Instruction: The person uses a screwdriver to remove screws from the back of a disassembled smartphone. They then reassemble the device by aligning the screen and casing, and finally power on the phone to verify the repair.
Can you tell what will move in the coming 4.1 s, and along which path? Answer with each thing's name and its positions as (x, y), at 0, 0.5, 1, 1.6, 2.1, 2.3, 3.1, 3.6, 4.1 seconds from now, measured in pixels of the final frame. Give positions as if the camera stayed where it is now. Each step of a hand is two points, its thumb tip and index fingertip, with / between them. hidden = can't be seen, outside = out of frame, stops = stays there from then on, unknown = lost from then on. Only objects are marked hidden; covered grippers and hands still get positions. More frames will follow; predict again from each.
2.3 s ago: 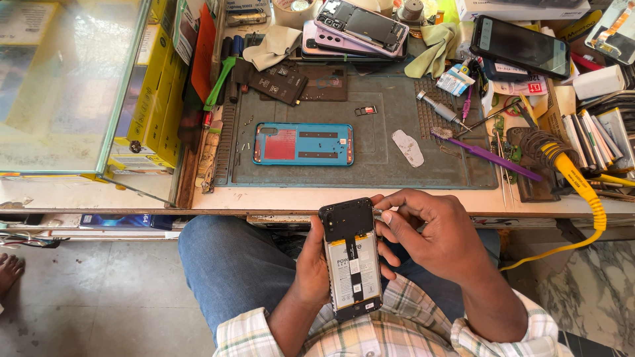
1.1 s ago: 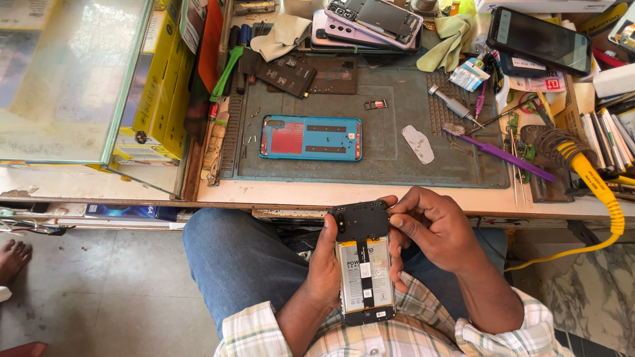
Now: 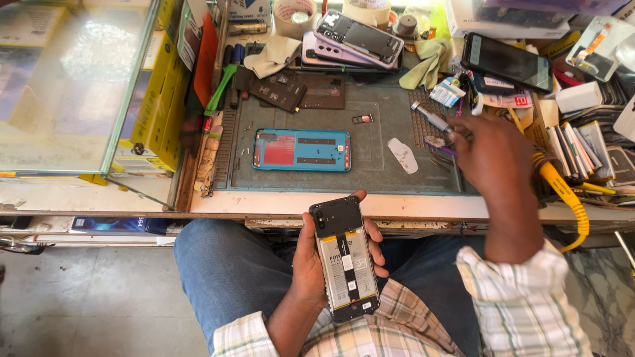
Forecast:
gray precision screwdriver: (436, 120) (422, 145) (358, 206) (359, 215) (355, 208) (359, 207) (359, 205) (359, 205) (365, 192)
left hand: (303, 211)/(361, 191) (304, 212)/(365, 192) (306, 215)/(371, 218) (309, 215)/(374, 222) (310, 215)/(374, 217) (311, 214)/(375, 216) (313, 214)/(379, 226) stops
right hand: (453, 137)/(453, 123) (405, 158)/(433, 127) (358, 221)/(371, 177) (347, 232)/(370, 196) (355, 213)/(356, 186) (350, 210)/(359, 184) (383, 202)/(361, 177) (376, 202)/(363, 180) (353, 211)/(370, 156)

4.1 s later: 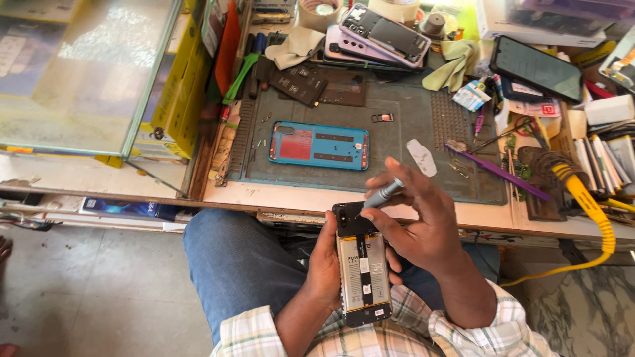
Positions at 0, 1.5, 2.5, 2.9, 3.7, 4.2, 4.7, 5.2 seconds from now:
opened smartphone with exposed battery: (362, 264) (351, 256) (353, 258) (355, 258) (356, 261) stops
gray precision screwdriver: (382, 195) (375, 120) (416, 101) (441, 119) (447, 121) stops
black motherboard cover plate: (354, 219) (341, 210) (343, 212) (345, 213) (349, 216) stops
left hand: (324, 213)/(389, 230) (308, 208)/(364, 190) (311, 209)/(367, 189) (314, 210)/(369, 190) (317, 212)/(373, 192) stops
right hand: (368, 214)/(390, 160) (359, 123)/(366, 117) (401, 114)/(414, 99) (445, 127)/(451, 114) (461, 171)/(468, 168) (467, 168)/(471, 163) (460, 181)/(464, 174) (456, 185)/(468, 181)

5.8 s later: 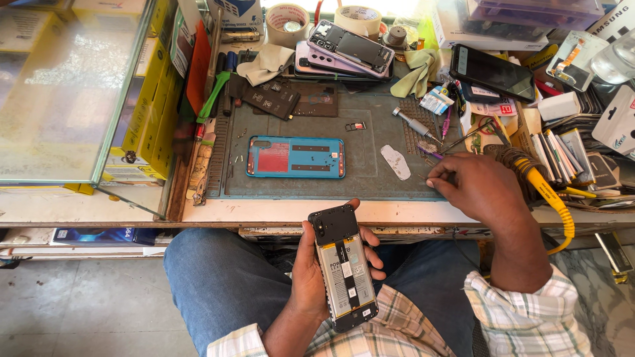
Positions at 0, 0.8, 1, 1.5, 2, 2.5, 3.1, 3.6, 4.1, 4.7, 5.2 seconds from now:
opened smartphone with exposed battery: (344, 268) (345, 269) (349, 272) (350, 271) (351, 272) (351, 272) (343, 269) (342, 269) (343, 256) (381, 187) (383, 185)
black motherboard cover plate: (334, 224) (337, 227) (341, 230) (342, 232) (344, 233) (347, 228) (378, 169) stops
small metal pry tool: (431, 185) (408, 187) (379, 207) (368, 224) (371, 225) (372, 217) hidden hidden (428, 167) stops
left hand: (302, 222)/(356, 201) (301, 223)/(358, 200) (309, 226)/(362, 206) (302, 226)/(365, 207) (309, 228)/(369, 213) (310, 228)/(372, 227) (296, 223)/(357, 204) (294, 224)/(355, 204) (291, 224)/(318, 184) (325, 164)/(335, 139) (345, 178)/(331, 143)
right hand: (431, 184)/(438, 178) (413, 195)/(410, 181) (389, 214)/(379, 198) (379, 230)/(372, 231) (381, 235)/(376, 232) (381, 226)/(377, 230) (398, 173)/(397, 175) (400, 171)/(401, 169) (385, 227)/(386, 197) (411, 204)/(395, 185) (418, 198)/(396, 178)

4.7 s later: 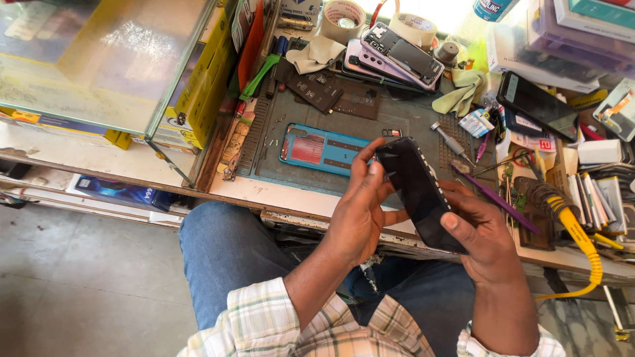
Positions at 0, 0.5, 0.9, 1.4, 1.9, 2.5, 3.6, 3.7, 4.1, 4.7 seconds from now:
opened smartphone with exposed battery: (421, 196) (420, 194) (412, 198) (386, 197) (372, 205) (394, 225) (403, 232) (404, 230) (410, 182) (406, 156)
left hand: (372, 162)/(382, 140) (387, 181)/(375, 143) (401, 196)/(367, 145) (375, 190)/(388, 163) (344, 178)/(395, 160) (372, 194)/(431, 200) (389, 201)/(439, 207) (396, 205)/(428, 194) (426, 180)/(394, 137) (369, 139)/(378, 140)
right hand: (448, 219)/(431, 197) (454, 215)/(431, 191) (437, 221)/(422, 198) (404, 242)/(400, 197) (447, 180)/(442, 180) (444, 195)/(440, 200) (441, 199)/(449, 212) (441, 197)/(441, 205) (437, 189)/(437, 200) (433, 207)/(429, 196)

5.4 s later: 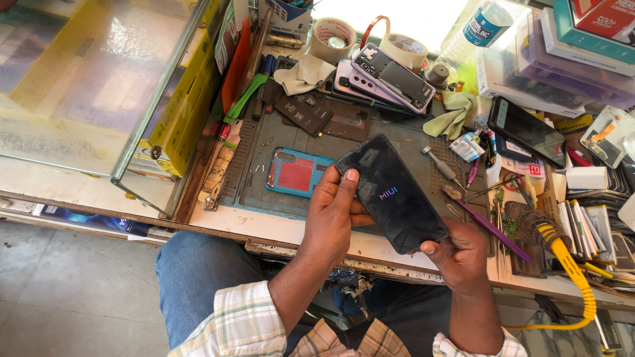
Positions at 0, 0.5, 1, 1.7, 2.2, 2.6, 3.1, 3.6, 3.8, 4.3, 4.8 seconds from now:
left hand: (352, 171)/(366, 168) (350, 173)/(367, 167) (354, 173)/(370, 171) (357, 175)/(369, 167) (350, 172)/(368, 170) (355, 173)/(369, 167) (359, 174)/(369, 168) (365, 190)/(368, 170) (365, 192)/(367, 170) (365, 193)/(368, 170) (360, 192)/(369, 170)
right hand: (425, 248)/(417, 232) (427, 244)/(419, 225) (427, 244)/(422, 221) (426, 242)/(423, 229) (427, 239)/(422, 228) (430, 238)/(423, 223) (432, 236)/(425, 215) stops

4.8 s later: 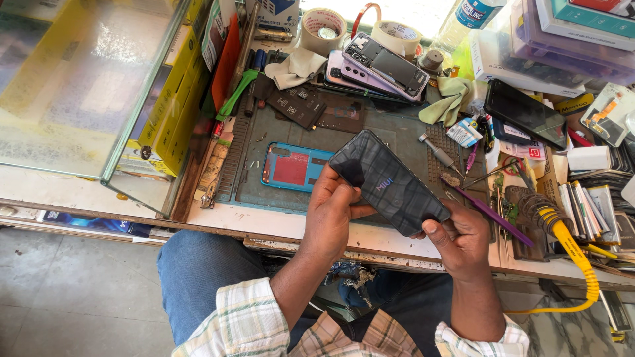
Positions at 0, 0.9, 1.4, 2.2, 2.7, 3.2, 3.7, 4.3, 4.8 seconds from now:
right hand: (428, 225)/(423, 206) (428, 224)/(423, 202) (428, 225)/(421, 203) (427, 224)/(420, 204) (426, 225)/(418, 208) (427, 225)/(419, 207) (426, 225)/(419, 209) (515, 125)/(555, 117) (615, 72)/(572, 90)

